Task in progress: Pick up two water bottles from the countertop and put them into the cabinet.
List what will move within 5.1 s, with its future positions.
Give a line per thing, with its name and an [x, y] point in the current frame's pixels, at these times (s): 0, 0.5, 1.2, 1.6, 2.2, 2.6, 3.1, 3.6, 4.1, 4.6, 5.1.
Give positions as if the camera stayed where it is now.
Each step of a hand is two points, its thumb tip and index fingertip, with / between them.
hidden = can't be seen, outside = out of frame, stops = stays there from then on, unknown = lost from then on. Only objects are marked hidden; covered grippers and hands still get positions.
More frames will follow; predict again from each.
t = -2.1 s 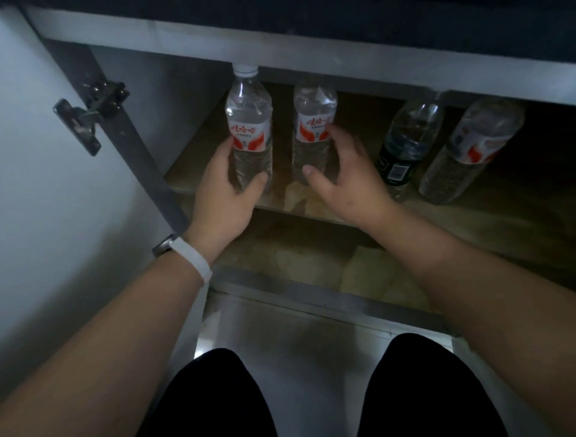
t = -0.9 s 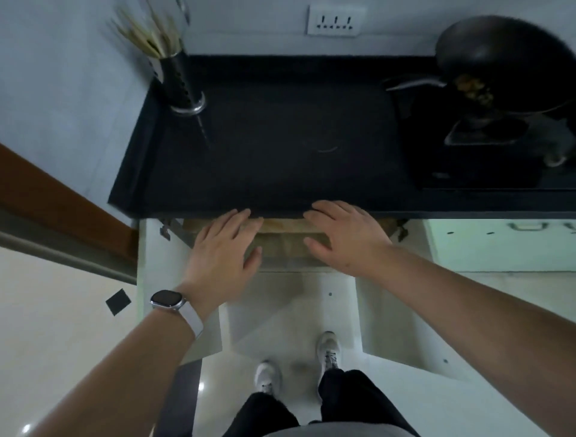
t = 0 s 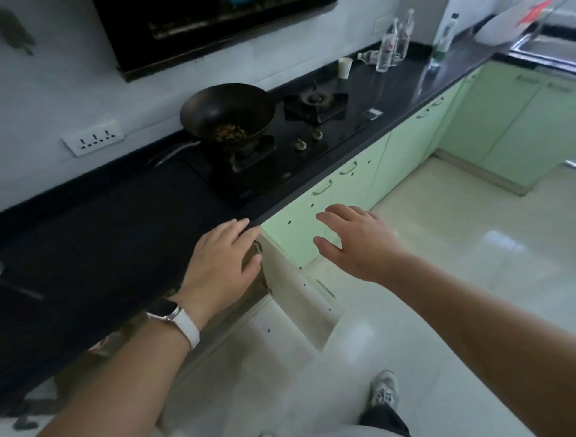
left hand: [255, 254]/[255, 227] [436, 185]/[425, 171] [519, 151]/[512, 141] [495, 108]/[492, 103] [479, 83]/[478, 79] [514, 63]/[509, 60] [527, 48]/[520, 46] [489, 43]/[484, 43] [450, 37]/[442, 39] [418, 41]/[409, 37] [402, 44]/[387, 44]
right hand: [317, 236]/[317, 214] [496, 178]/[490, 165] outside/[575, 151] [545, 108]/[543, 110] [515, 85]/[518, 87] [546, 66]/[545, 69] [562, 47]/[557, 51] [517, 36]/[515, 39] [474, 31]/[473, 30] [457, 35]/[460, 30] [451, 38]/[446, 33]

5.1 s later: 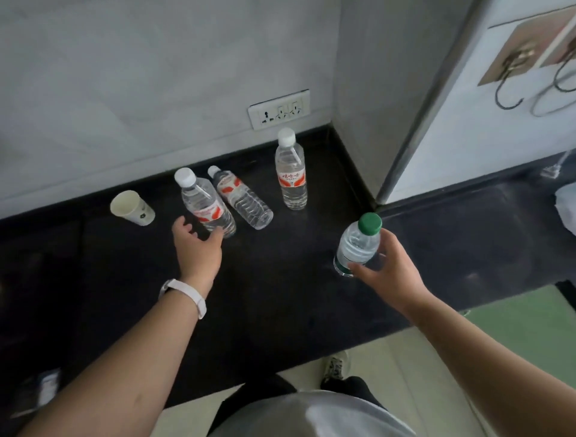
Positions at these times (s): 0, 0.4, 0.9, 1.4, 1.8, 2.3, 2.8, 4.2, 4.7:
red-label water bottle with white cap: [207, 205] [207, 205] [207, 205] [178, 233] [119, 291] outside outside outside hidden
green-label water bottle with green cap: [357, 246] [355, 243] [337, 241] [285, 234] [244, 242] [160, 340] outside outside outside
left hand: [219, 227]/[181, 216] [226, 213]/[200, 202] [222, 211]/[198, 196] [191, 240]/[166, 223] [142, 293]/[100, 285] outside outside outside unknown
right hand: [348, 267]/[365, 232] [340, 263]/[357, 233] [317, 256]/[338, 229] [266, 255]/[281, 224] [235, 266]/[238, 233] [161, 378]/[143, 337] outside outside outside

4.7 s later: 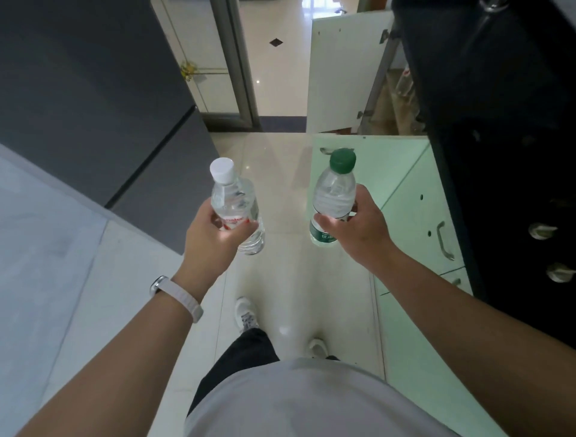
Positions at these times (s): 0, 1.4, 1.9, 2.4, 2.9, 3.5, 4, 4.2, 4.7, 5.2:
red-label water bottle with white cap: [237, 209] [213, 52] [281, 14] [333, 5] outside [349, 13] [366, 66] [374, 74] [390, 57] [402, 56]
green-label water bottle with green cap: [333, 199] [268, 43] [335, 13] [378, 21] [358, 16] [368, 30] [384, 77] [390, 85] [407, 82] [415, 89]
left hand: [255, 224]/[239, 201] [223, 67]/[215, 49] [288, 27]/[284, 15] [334, 20]/[336, 11] [333, 8]/[339, 5] [348, 21]/[352, 21] [364, 78]/[367, 71] [373, 84]/[377, 77] [392, 67]/[396, 56] [406, 65]/[407, 56]
right hand: [316, 215]/[335, 195] [253, 50]/[272, 47] [322, 23]/[338, 19] [364, 32]/[386, 24] [347, 22]/[366, 25] [357, 35]/[373, 39] [374, 81]/[389, 81] [383, 88]/[398, 87] [402, 84]/[415, 82] [412, 87]/[427, 87]

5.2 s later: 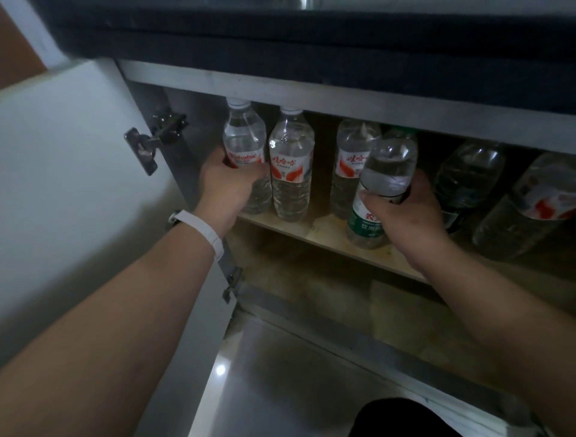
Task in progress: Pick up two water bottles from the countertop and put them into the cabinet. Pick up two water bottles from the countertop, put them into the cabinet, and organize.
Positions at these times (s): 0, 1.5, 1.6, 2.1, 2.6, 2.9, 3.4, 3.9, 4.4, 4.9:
left hand: [271, 164]/[249, 149] [272, 302]/[271, 263] [268, 308]/[267, 269] unknown
right hand: [362, 190]/[389, 161] [341, 292]/[351, 260] [345, 301]/[355, 271] unknown

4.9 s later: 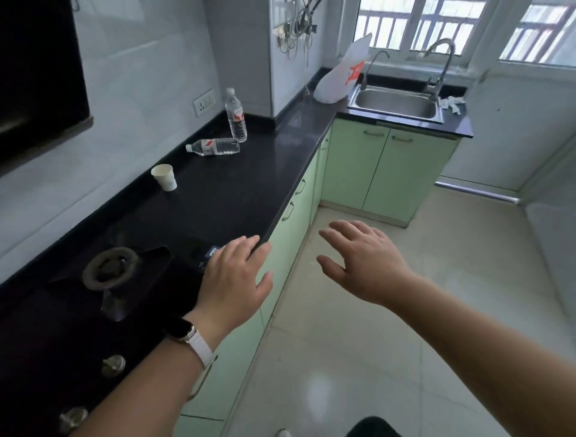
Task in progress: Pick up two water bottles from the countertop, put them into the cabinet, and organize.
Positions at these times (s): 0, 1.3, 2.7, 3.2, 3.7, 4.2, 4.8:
red-label water bottle with white cap: [215, 147] [215, 147] [215, 147] [215, 147] [215, 146] [215, 153] [226, 134]
left hand: [266, 273]/[263, 250] [326, 145]/[320, 137] [251, 127]/[244, 121] [237, 125]/[232, 124] [224, 135]/[218, 145] [220, 139]/[214, 151] [239, 126]/[231, 128]
right hand: [320, 258]/[325, 235] [354, 136]/[351, 134] [263, 109]/[259, 106] [251, 109]/[248, 104] [242, 116]/[237, 109] [237, 118]/[231, 112] [249, 112]/[242, 107]

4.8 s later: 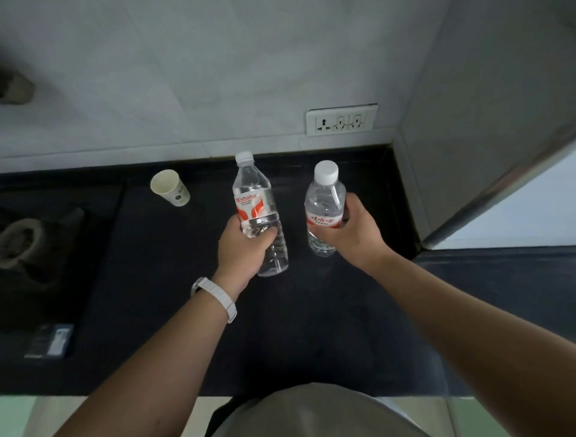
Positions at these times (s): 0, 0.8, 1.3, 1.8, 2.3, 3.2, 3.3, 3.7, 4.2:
red-label water bottle with white cap: [259, 216] [7, 311] outside outside outside outside outside outside outside
red-label water bottle with white cap: [325, 210] [99, 298] outside outside outside outside outside outside outside
left hand: [274, 230]/[262, 220] [13, 352]/outside outside outside outside outside outside outside outside
right hand: [309, 229]/[328, 201] [64, 337]/[89, 296] outside outside outside outside outside outside outside

